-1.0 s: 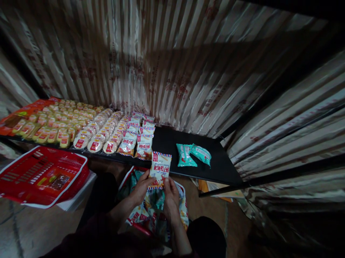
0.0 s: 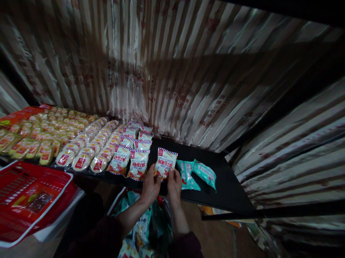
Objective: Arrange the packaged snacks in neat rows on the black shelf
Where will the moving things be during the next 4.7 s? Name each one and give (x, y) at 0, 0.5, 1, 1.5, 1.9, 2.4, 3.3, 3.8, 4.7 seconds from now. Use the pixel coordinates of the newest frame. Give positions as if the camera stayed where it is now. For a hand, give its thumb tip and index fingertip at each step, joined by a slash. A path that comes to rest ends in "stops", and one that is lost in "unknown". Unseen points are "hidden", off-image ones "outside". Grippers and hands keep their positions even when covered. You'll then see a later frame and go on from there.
white shrimp snack packet with striped edges: (165, 163) (166, 149) (164, 141) (162, 138) (160, 137) (159, 136) (158, 139) stops
left hand: (160, 176)/(156, 165) (163, 161)/(160, 153) (163, 148)/(162, 144) (162, 145)/(161, 142) (161, 145)/(160, 141) (161, 145)/(160, 142) (160, 155)/(162, 153) (160, 192)/(163, 187) outside/(154, 255)
right hand: (171, 168)/(169, 168) (170, 153)/(168, 154) (169, 143)/(166, 144) (167, 139)/(165, 141) (164, 138)/(163, 140) (162, 139)/(164, 138) (163, 151)/(163, 149) (162, 183)/(158, 178) (167, 232)/(163, 226)

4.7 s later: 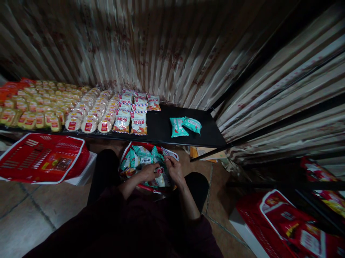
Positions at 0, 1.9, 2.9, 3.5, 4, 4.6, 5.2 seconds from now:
white shrimp snack packet with striped edges: (160, 176) (157, 154) (160, 153) (161, 151) (155, 150) (153, 149) (156, 146)
left hand: (159, 175)/(159, 172) (157, 150)/(155, 148) (157, 151)/(155, 149) (161, 152)/(160, 146) (158, 153)/(156, 147) (153, 151)/(153, 145) (150, 146)/(153, 144)

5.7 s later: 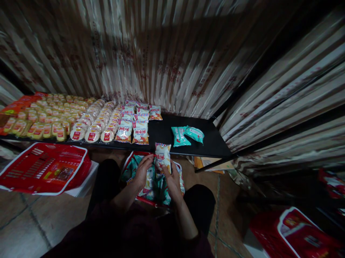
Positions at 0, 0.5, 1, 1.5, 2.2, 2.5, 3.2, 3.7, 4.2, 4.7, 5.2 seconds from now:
white shrimp snack packet with striped edges: (163, 158) (163, 153) (162, 147) (164, 143) (163, 135) (163, 134) (163, 127) (162, 119) (159, 116) (157, 115) (158, 114)
left hand: (152, 158)/(154, 156) (158, 161)/(155, 157) (158, 153)/(155, 151) (157, 148)/(156, 148) (157, 142)/(155, 141) (155, 143)/(155, 139) (158, 140)/(158, 131) (159, 129)/(158, 125) (157, 123)/(156, 121) stops
right hand: (164, 164)/(168, 157) (167, 161)/(167, 154) (168, 153)/(169, 148) (168, 149)/(170, 145) (168, 142)/(168, 141) (168, 142)/(169, 140) (167, 134)/(167, 133) (166, 126)/(166, 125) (164, 123)/(163, 121) (162, 122)/(162, 120) (163, 119)/(165, 117)

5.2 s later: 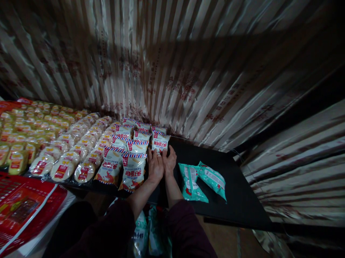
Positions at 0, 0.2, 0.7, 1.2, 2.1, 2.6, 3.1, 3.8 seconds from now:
white shrimp snack packet with striped edges: (160, 143) (160, 143) (160, 143) (160, 143) (159, 143) (159, 143) (158, 145) (156, 150)
left hand: (159, 156)/(157, 150) (159, 156)/(157, 150) (158, 156)/(155, 151) (158, 156)/(156, 150) (156, 166)/(157, 158) (156, 165)/(158, 158) (158, 171)/(160, 165) (147, 235)/(154, 229)
right hand: (166, 150)/(169, 146) (164, 145)/(170, 142) (162, 143)/(167, 140) (161, 144)/(168, 141) unknown

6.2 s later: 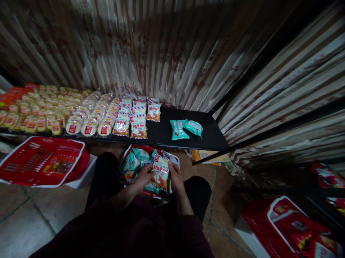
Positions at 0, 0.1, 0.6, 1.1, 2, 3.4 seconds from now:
white shrimp snack packet with striped edges: (160, 171) (159, 170) (160, 170) (154, 161) (158, 154) (153, 153)
left hand: (156, 173)/(157, 168) (154, 172)/(156, 167) (158, 164)/(158, 164) (152, 154)/(152, 156) (154, 156)/(154, 157) (154, 157)/(153, 151)
right hand: (170, 162)/(167, 162) (169, 161)/(166, 163) (170, 156)/(167, 157) (164, 159)/(159, 157) (165, 157)/(162, 154) (162, 160)/(161, 151)

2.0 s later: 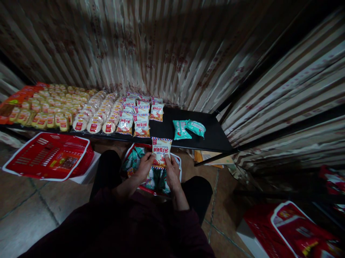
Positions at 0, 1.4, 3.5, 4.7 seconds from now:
white shrimp snack packet with striped edges: (161, 153) (156, 151) (165, 131) (160, 111)
left hand: (156, 154)/(156, 155) (157, 155)/(156, 150) (160, 139)/(158, 136) (161, 124)/(159, 117)
right hand: (167, 156)/(164, 153) (164, 158)/(163, 150) (169, 137)/(168, 134) (164, 116)/(165, 116)

